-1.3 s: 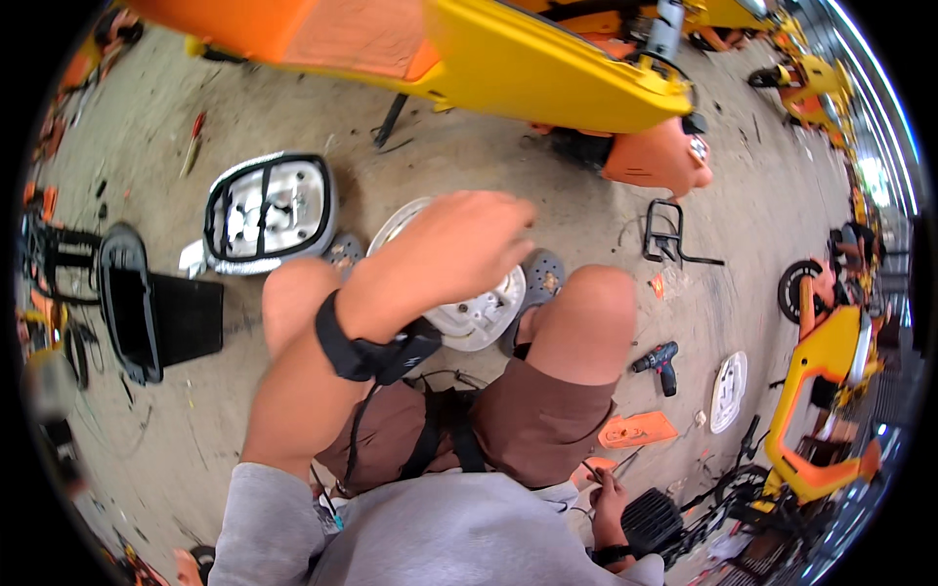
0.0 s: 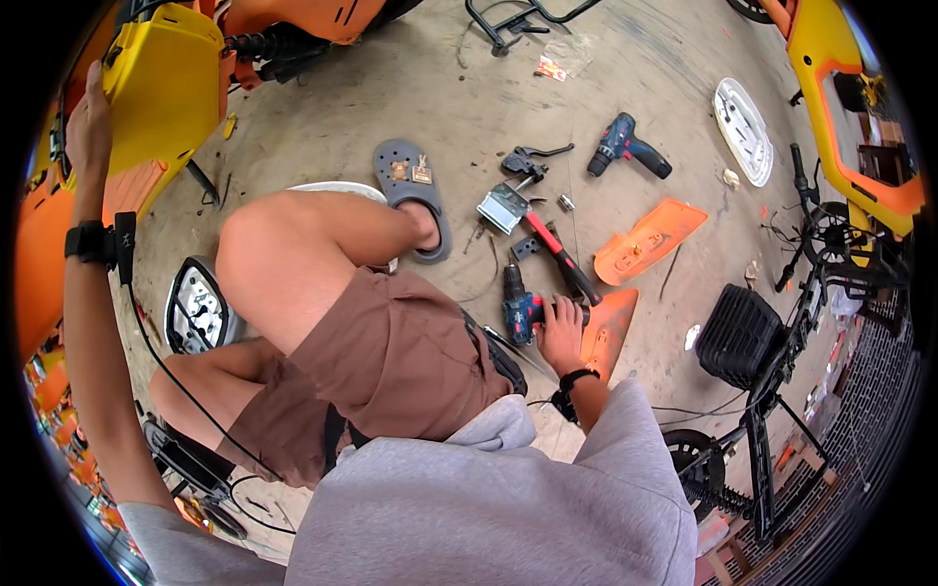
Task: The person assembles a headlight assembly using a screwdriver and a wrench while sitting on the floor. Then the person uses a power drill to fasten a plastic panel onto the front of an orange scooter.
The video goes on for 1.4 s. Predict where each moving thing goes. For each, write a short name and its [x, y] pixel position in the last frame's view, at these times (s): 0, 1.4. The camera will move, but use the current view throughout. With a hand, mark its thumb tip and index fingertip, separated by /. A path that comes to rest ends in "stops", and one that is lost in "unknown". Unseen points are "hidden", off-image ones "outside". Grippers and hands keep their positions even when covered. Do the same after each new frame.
blue and black cordless drill: [522, 312] [414, 130]
left hand: [102, 68]/[105, 88] [131, 45]/[137, 78]
right hand: [543, 328]/[548, 300] [404, 162]/[399, 152]

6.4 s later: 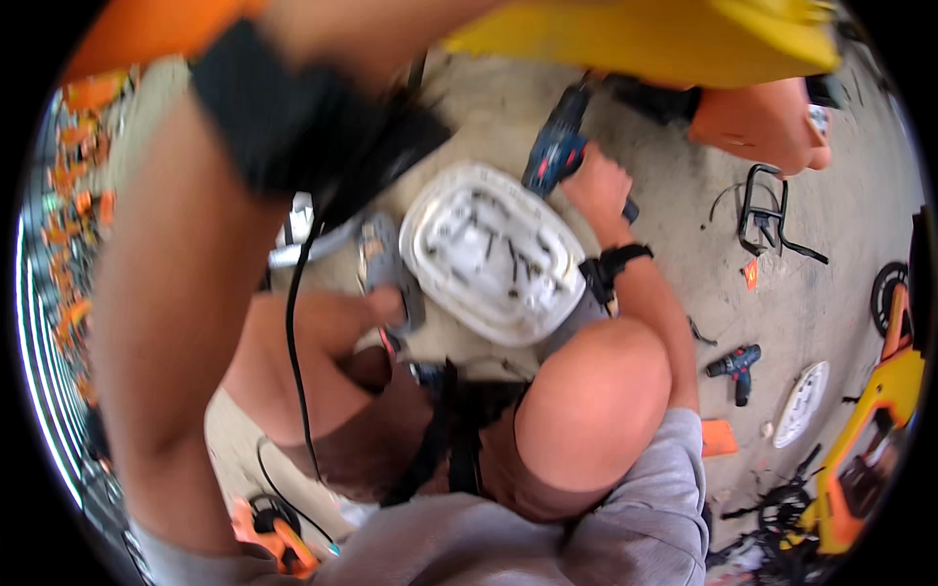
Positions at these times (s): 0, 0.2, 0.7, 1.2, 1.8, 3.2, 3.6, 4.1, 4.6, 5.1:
blue and black cordless drill: [557, 154] [529, 158] [515, 156] [517, 150] [518, 149] [513, 142] [513, 140] [517, 142] stops
right hand: [561, 170]/[572, 150] [552, 175]/[560, 155] [541, 178]/[546, 160] [537, 172]/[548, 157] [535, 177]/[544, 162] [509, 164]/[518, 131] [513, 171]/[524, 126] [526, 165]/[539, 135] [532, 161]/[538, 138] [531, 165]/[535, 148]

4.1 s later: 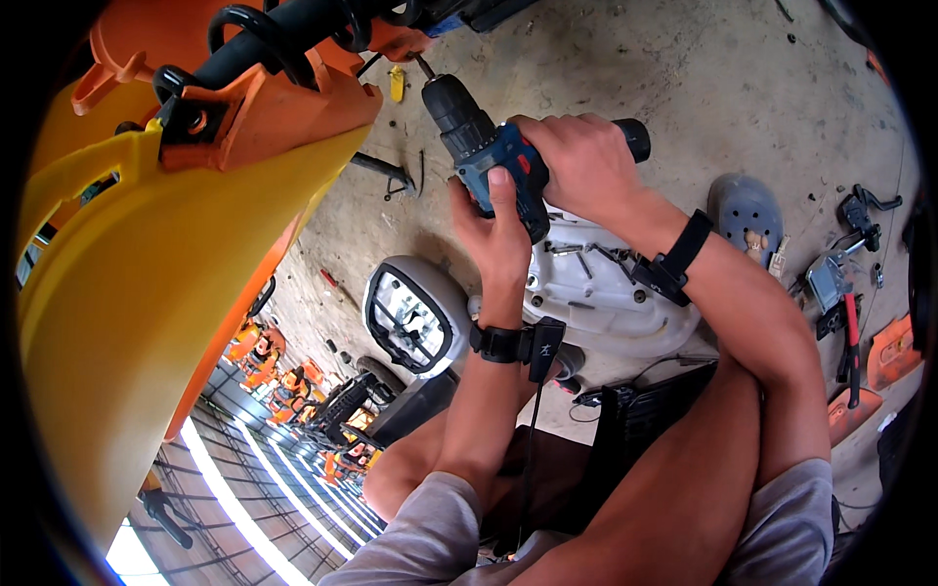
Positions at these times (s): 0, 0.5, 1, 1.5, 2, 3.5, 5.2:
blue and black cordless drill: [501, 160] [504, 159] [506, 160] [504, 164] [508, 168] [665, 166] [680, 97]
left hand: [493, 169]/[489, 170] [504, 162]/[489, 163] [503, 165]/[491, 159] [500, 169]/[492, 160] [499, 173]/[492, 164] [571, 254]/[565, 247] [718, 70]/[642, 43]
right hand: [544, 164]/[519, 125] [543, 157]/[520, 131] [548, 160]/[530, 142] [554, 167]/[534, 146] [558, 170]/[539, 149] [712, 165]/[681, 121] [702, 120]/[698, 69]

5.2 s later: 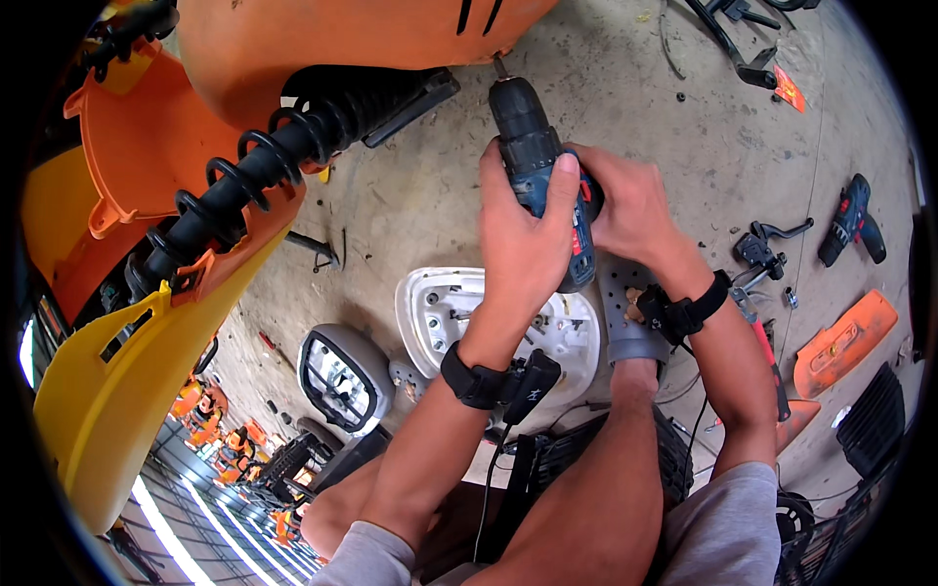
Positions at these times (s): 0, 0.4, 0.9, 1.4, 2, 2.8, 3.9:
blue and black cordless drill: [545, 183] [553, 174] [556, 169] [552, 171] [581, 183] [575, 187] [582, 184]
left hand: [572, 158]/[513, 138] [581, 156]/[516, 139] [584, 157]/[515, 144] [585, 155]/[517, 135] [557, 148]/[553, 141] [524, 141]/[554, 142] [531, 120]/[545, 142]
right hand: [572, 198]/[567, 153] [562, 200]/[570, 172] [557, 201]/[574, 180] [569, 192]/[575, 164] [628, 181]/[615, 151] [626, 179]/[619, 163] [627, 178]/[606, 145]

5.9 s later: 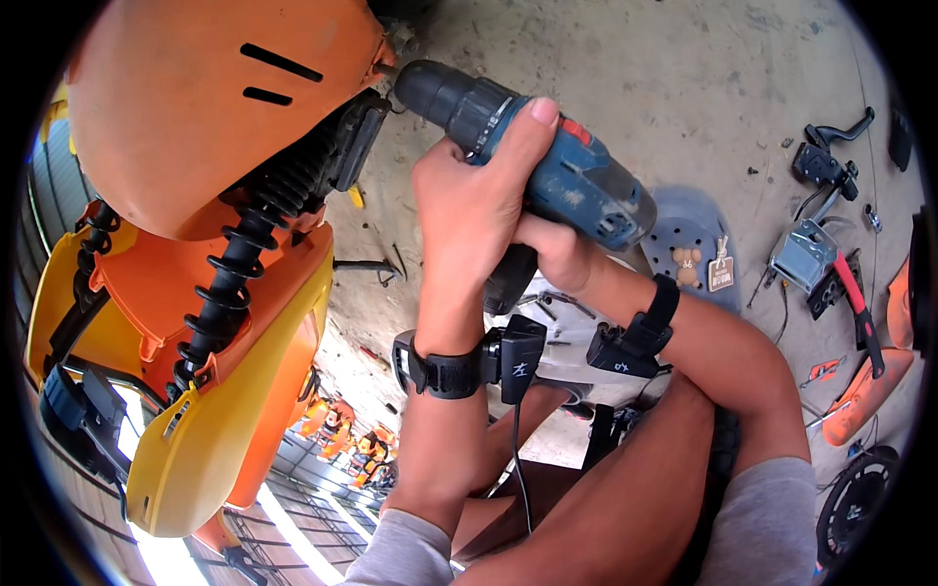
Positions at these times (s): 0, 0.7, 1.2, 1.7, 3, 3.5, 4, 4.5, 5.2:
blue and black cordless drill: [550, 158] [562, 152] [503, 182] [552, 142] [548, 158] [542, 160] [553, 150] [545, 162] [540, 164]
left hand: [549, 100]/[542, 132] [552, 90]/[553, 128] [467, 99]/[503, 119] [501, 75]/[501, 68] [502, 120]/[518, 130] [494, 112]/[512, 134] [497, 102]/[520, 121] [480, 107]/[512, 122] [488, 113]/[499, 129]
right hand: [500, 217]/[474, 184] [511, 214]/[482, 185] [513, 175]/[508, 152] [577, 115]/[562, 90] [599, 138]/[560, 103] [592, 153]/[555, 115] [606, 138]/[557, 101] [608, 136]/[563, 112] [581, 153]/[536, 114]

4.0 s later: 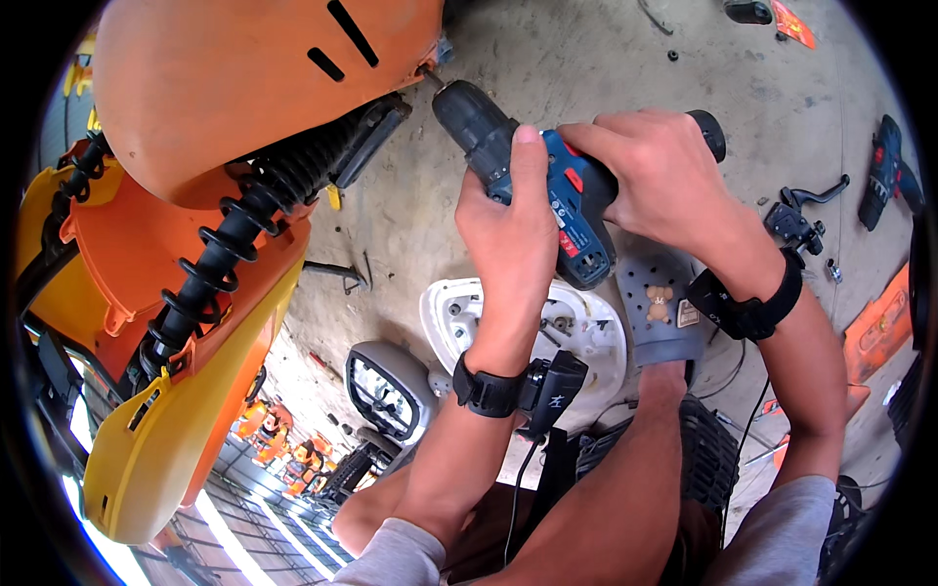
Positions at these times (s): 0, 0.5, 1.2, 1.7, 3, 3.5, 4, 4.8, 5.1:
blue and black cordless drill: [557, 183] [548, 193] [541, 194] [541, 205] [531, 194] [529, 194] [538, 193] [542, 199] [545, 199]
left hand: [519, 130]/[529, 151] [502, 132]/[522, 150] [507, 138]/[506, 155] [493, 334]/[459, 210] [523, 264]/[476, 198] [514, 264]/[484, 206] [522, 267]/[494, 208] [536, 273]/[489, 210] [533, 274]/[499, 207]
right hand: [605, 179]/[570, 139] [608, 178]/[573, 149] [579, 189]/[547, 147] [510, 272]/[484, 203] [537, 228]/[548, 167] [531, 222]/[542, 168] [537, 226]/[554, 166] [545, 232]/[560, 168] [548, 232]/[562, 168]

